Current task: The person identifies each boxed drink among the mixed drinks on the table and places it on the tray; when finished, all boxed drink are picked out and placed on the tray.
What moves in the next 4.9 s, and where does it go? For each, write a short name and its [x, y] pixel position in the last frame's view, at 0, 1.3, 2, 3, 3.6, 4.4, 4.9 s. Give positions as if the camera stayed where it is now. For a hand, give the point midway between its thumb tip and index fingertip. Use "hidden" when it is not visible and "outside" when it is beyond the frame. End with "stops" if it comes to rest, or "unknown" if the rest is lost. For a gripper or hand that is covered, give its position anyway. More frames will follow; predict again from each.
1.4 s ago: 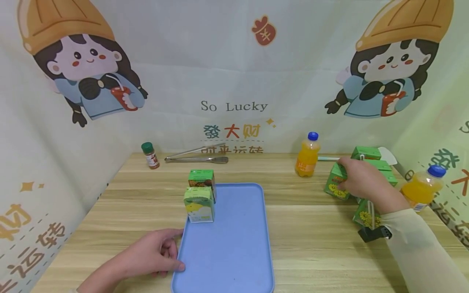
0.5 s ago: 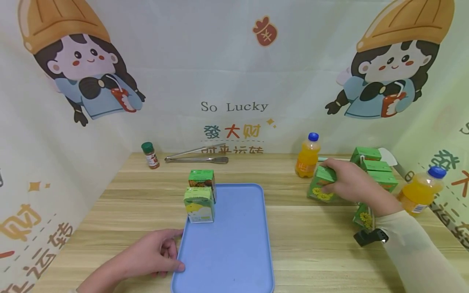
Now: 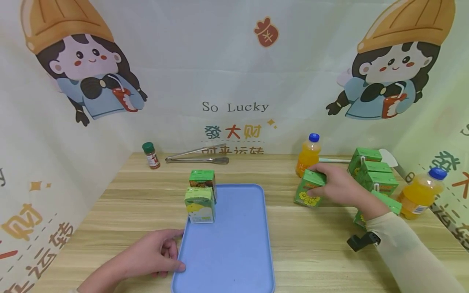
green chrysanthemum tea carton: [310, 189] [305, 192] [305, 192] [298, 194] [285, 194] [252, 207] [229, 216]
right hand: [295, 180] [289, 181] [289, 182] [283, 185] [271, 185] [238, 198] [218, 207]

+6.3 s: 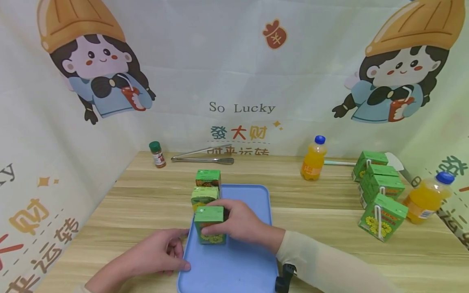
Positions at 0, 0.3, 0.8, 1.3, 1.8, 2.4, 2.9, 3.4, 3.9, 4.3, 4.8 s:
green chrysanthemum tea carton: [210, 225] [208, 225] [205, 226] [201, 225] stops
right hand: [199, 215] [197, 215] [196, 215] [192, 216] [191, 216] [197, 215] [211, 213] [227, 209] [250, 200] [267, 196] [288, 192]

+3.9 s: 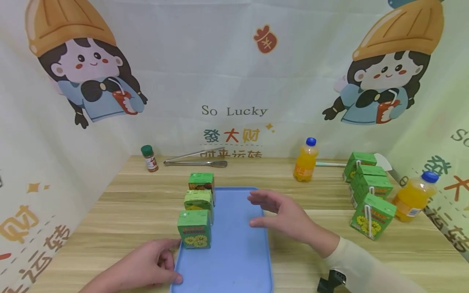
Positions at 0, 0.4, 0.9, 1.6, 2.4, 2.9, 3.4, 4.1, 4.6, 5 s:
right hand: [243, 203] [260, 198] [280, 194] [313, 188] [334, 188] [342, 191] [347, 193] [354, 199] stops

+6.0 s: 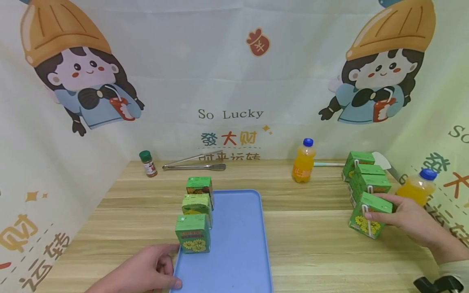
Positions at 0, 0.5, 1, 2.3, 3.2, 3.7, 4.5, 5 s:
green chrysanthemum tea carton with straw: [370, 216] [370, 215] [368, 215] [315, 205] [276, 194] [255, 190] [243, 189] [239, 187]
right hand: [352, 200] [352, 199] [348, 199] [298, 191] [262, 184] [242, 180] [229, 179] [226, 178]

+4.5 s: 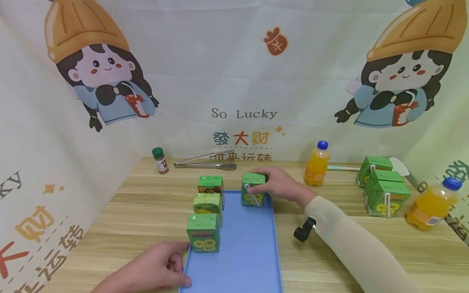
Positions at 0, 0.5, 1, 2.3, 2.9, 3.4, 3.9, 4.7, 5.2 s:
right hand: [240, 179] [237, 178] [237, 178] [280, 176] [296, 179] [310, 182] [336, 178] [359, 175] [357, 181]

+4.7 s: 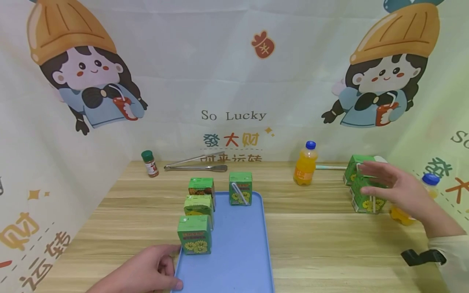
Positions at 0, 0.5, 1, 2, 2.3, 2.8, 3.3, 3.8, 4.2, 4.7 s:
right hand: [346, 174] [344, 179] [346, 183] [350, 182] [350, 182] [353, 184] [352, 187] [351, 190] [350, 190] [346, 187]

